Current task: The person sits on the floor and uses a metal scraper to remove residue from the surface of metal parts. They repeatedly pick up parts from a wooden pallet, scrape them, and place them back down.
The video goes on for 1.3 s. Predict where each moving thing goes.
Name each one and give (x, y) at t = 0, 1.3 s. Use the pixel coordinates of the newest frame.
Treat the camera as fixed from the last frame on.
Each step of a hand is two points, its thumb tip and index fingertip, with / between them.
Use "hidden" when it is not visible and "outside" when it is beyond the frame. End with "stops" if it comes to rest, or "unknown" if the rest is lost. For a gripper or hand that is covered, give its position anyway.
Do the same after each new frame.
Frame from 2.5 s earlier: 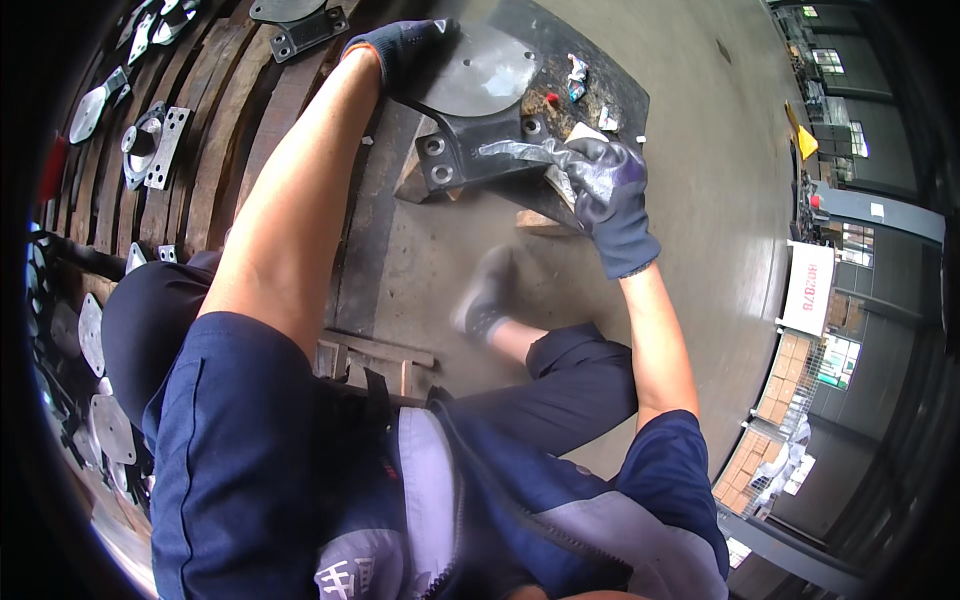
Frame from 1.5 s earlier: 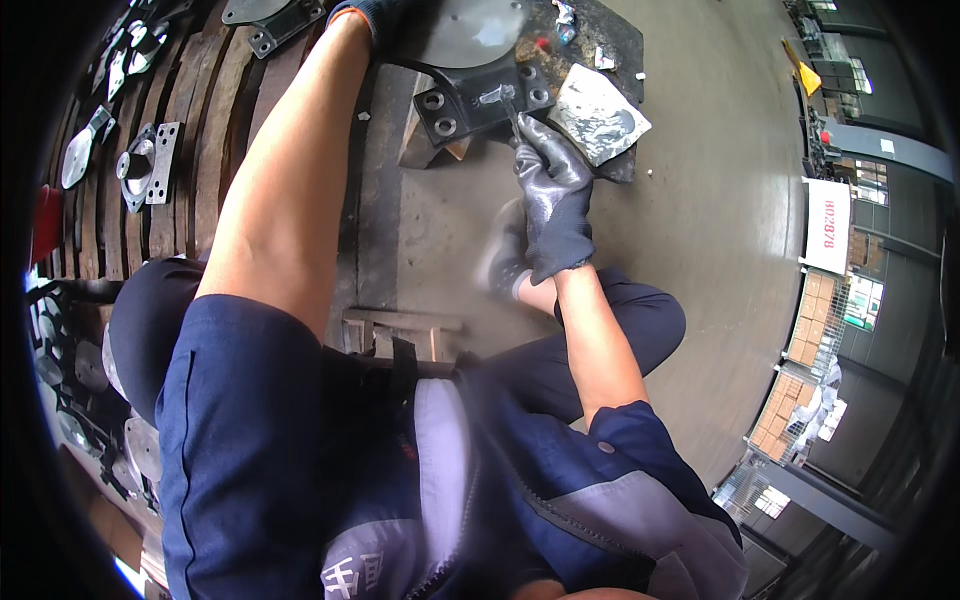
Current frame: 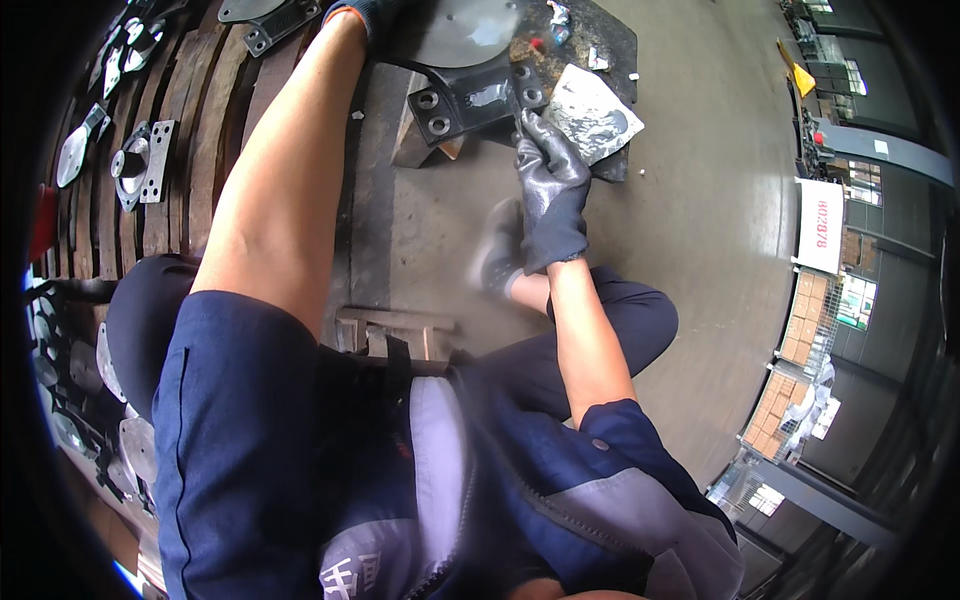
thin metal scraper: (516, 108) (474, 124)
right hand: (524, 145)/(528, 125) (513, 178)/(506, 154)

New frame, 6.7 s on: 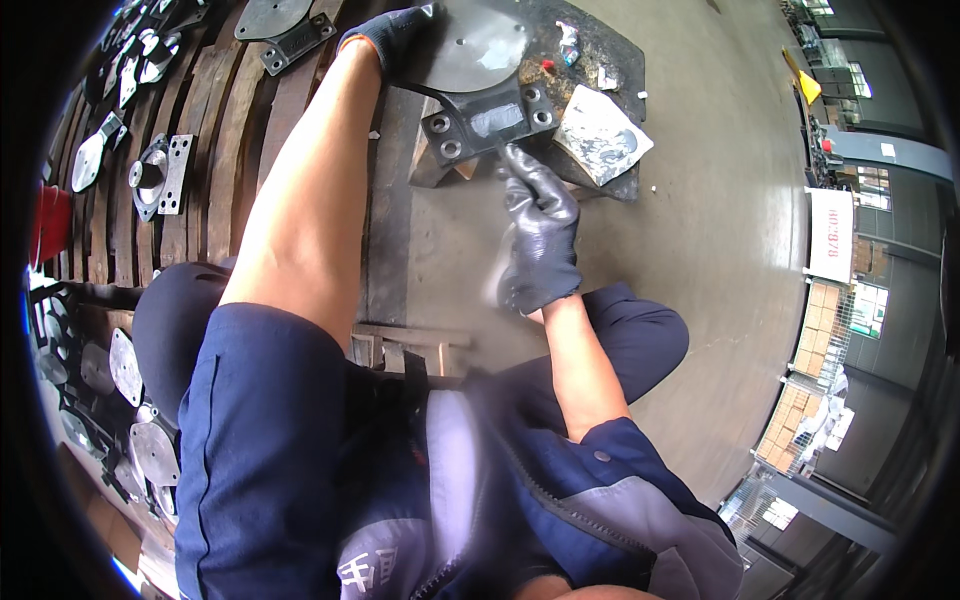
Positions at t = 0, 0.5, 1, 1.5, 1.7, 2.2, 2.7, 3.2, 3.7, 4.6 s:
thin metal scraper: (502, 144) (530, 139) (524, 131) (498, 138) (483, 144) (499, 142) (526, 134) (533, 123) (504, 133) (540, 150)
right hand: (513, 178)/(516, 156) (543, 170)/(547, 153) (535, 165)/(538, 146) (513, 176)/(511, 158) (503, 184)/(499, 169) (515, 176)/(508, 166) (536, 163)/(530, 154) (548, 171)/(546, 148) (519, 182)/(518, 166) (577, 133)/(548, 117)

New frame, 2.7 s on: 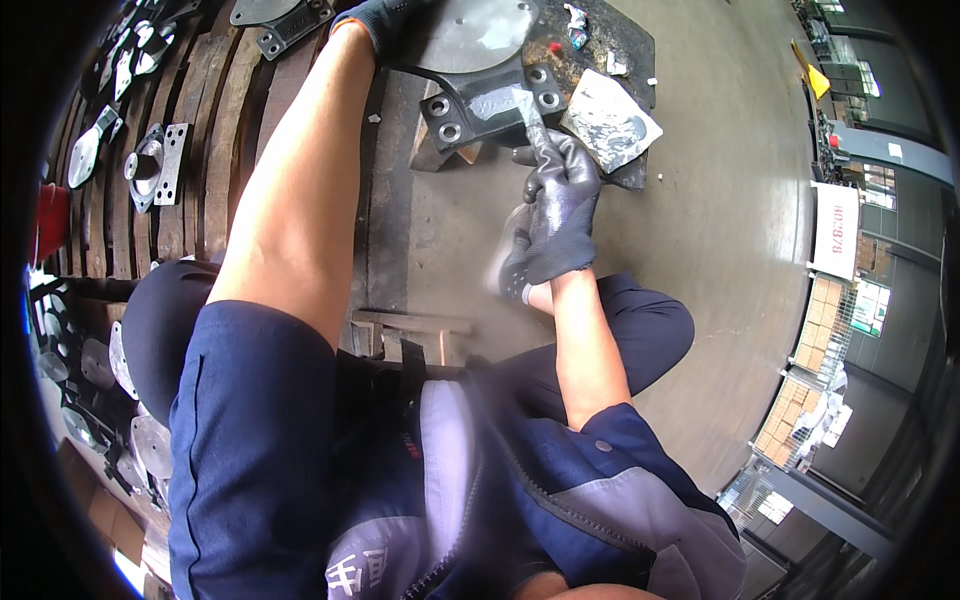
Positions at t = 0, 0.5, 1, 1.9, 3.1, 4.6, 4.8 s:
dark metal bracket with oval plate: hidden hidden hidden (491, 63) (116, 348) (133, 357) (133, 357)
thin metal scraper: (531, 118) (538, 107) (508, 117) (545, 135) hidden hidden outside
right hand: (541, 149)/(534, 139) (554, 157)/(552, 133) (523, 168)/(522, 152) (584, 118)/(553, 101) (387, 52)/(355, 32) (586, 42)/(602, 0) (616, 40)/(642, 23)

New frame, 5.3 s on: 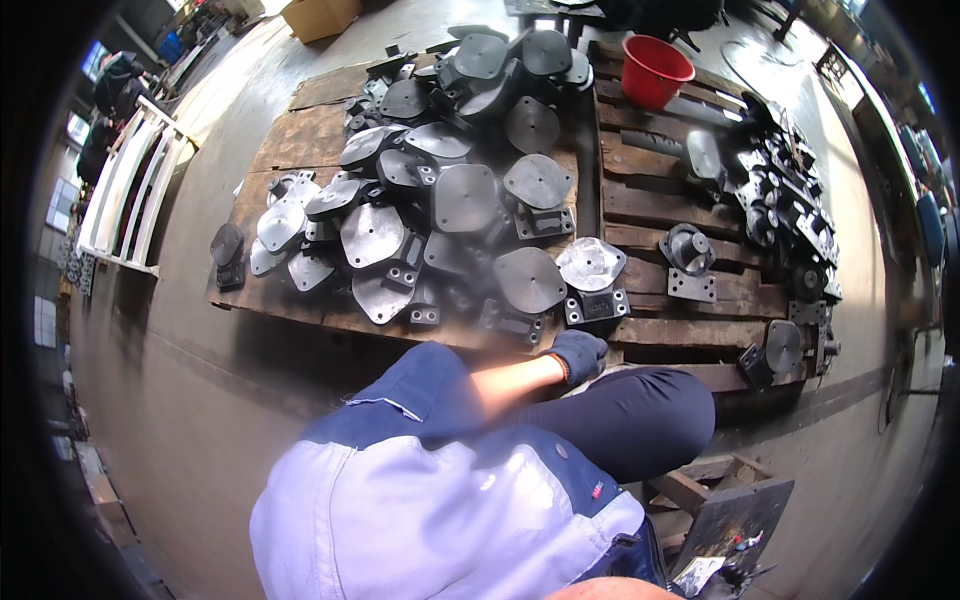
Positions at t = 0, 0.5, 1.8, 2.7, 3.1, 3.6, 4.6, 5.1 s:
dark metal bracket with oval plate: (777, 351) (777, 351) (754, 364) (758, 468) (737, 497) (741, 514) (728, 523) (728, 523)
thin metal scraper: (759, 574) (759, 571) hidden (716, 522) (699, 550) (701, 539) (671, 596) (675, 589)
left hand: (600, 362)/(595, 358) (628, 333)/(622, 323) (731, 358)/(724, 359) (729, 419)/(744, 429) (723, 458)/(739, 463) (732, 472)/(750, 480) (759, 496)/(750, 487) (763, 499)/(753, 490)
right hand: (753, 565)/(765, 564) (747, 578)/(758, 563) (743, 523)/(737, 509) (708, 525)/(713, 508) (688, 553)/(700, 537) (688, 542)/(696, 531) outside (666, 595)/(661, 597)

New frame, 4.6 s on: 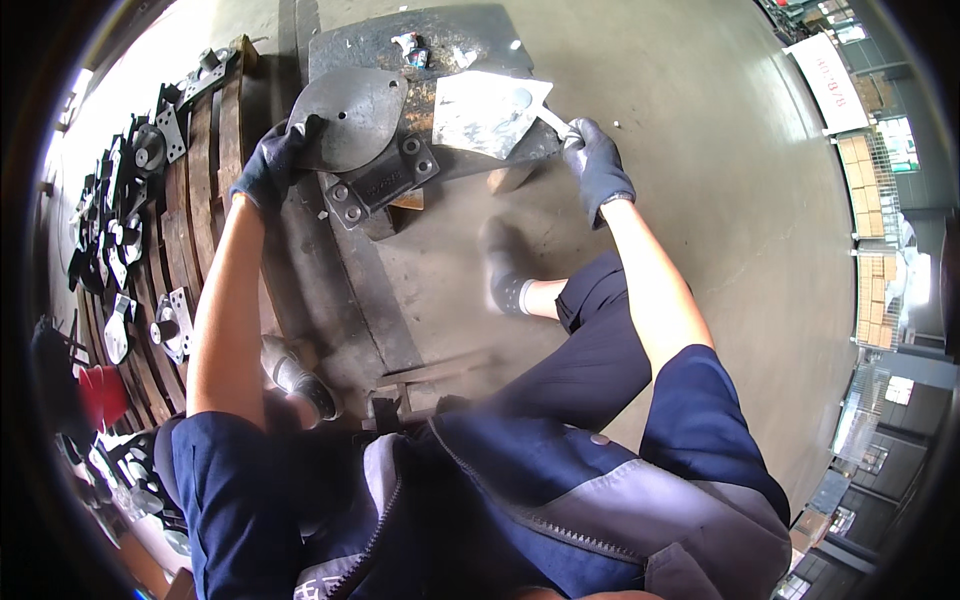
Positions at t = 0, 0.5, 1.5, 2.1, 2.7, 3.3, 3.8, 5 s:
thin metal scraper: (552, 122) (535, 126) (527, 113) (383, 155) (399, 148) (410, 146) (422, 149) (403, 180)
left hand: (311, 112)/(322, 120) (313, 103)/(324, 112) (310, 89)/(324, 103) (317, 118)/(325, 103) (321, 116)/(331, 101) (318, 118)/(325, 105) (322, 116)/(334, 97) (321, 123)/(336, 100)
right hand: (569, 132)/(567, 131) (546, 137)/(554, 141) (537, 119)/(530, 135) (420, 143)/(410, 146) (414, 139)/(426, 127) (442, 134)/(421, 131) (464, 147)/(448, 138) (414, 210)/(412, 189)

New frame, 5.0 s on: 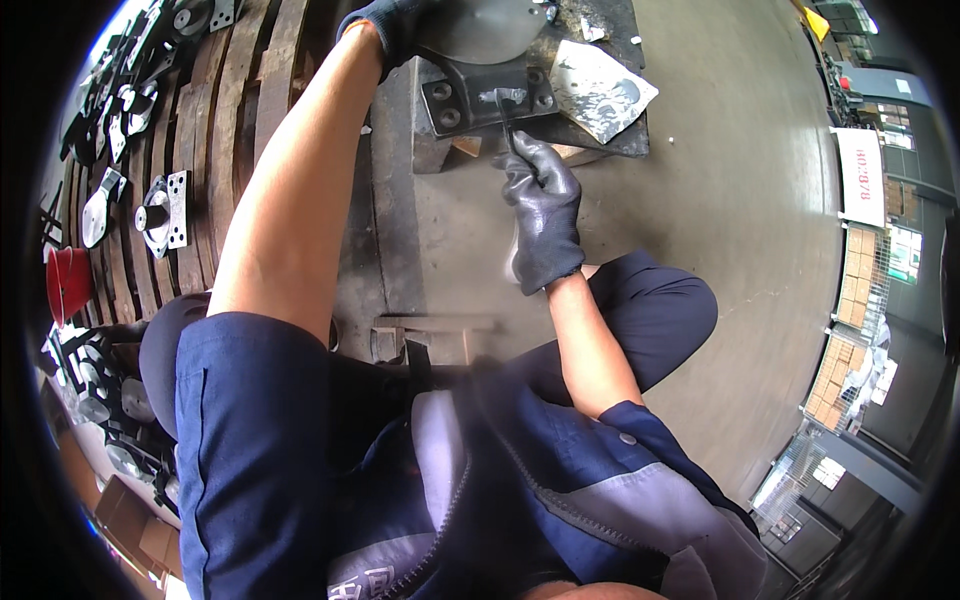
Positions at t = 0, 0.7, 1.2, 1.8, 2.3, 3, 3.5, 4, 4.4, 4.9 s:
thin metal scraper: (507, 126) (531, 119) (517, 116) (483, 128) (522, 117) (478, 119) (521, 114) (506, 113) (489, 118) (489, 137)
right hand: (509, 160)/(511, 138) (537, 154)/(535, 137) (517, 156)/(524, 133) (495, 166)/(494, 140) (519, 154)/(527, 131) (485, 159)/(490, 134) (520, 154)/(528, 130) (505, 155)/(513, 133) (491, 154)/(499, 132) (506, 177)/(497, 156)

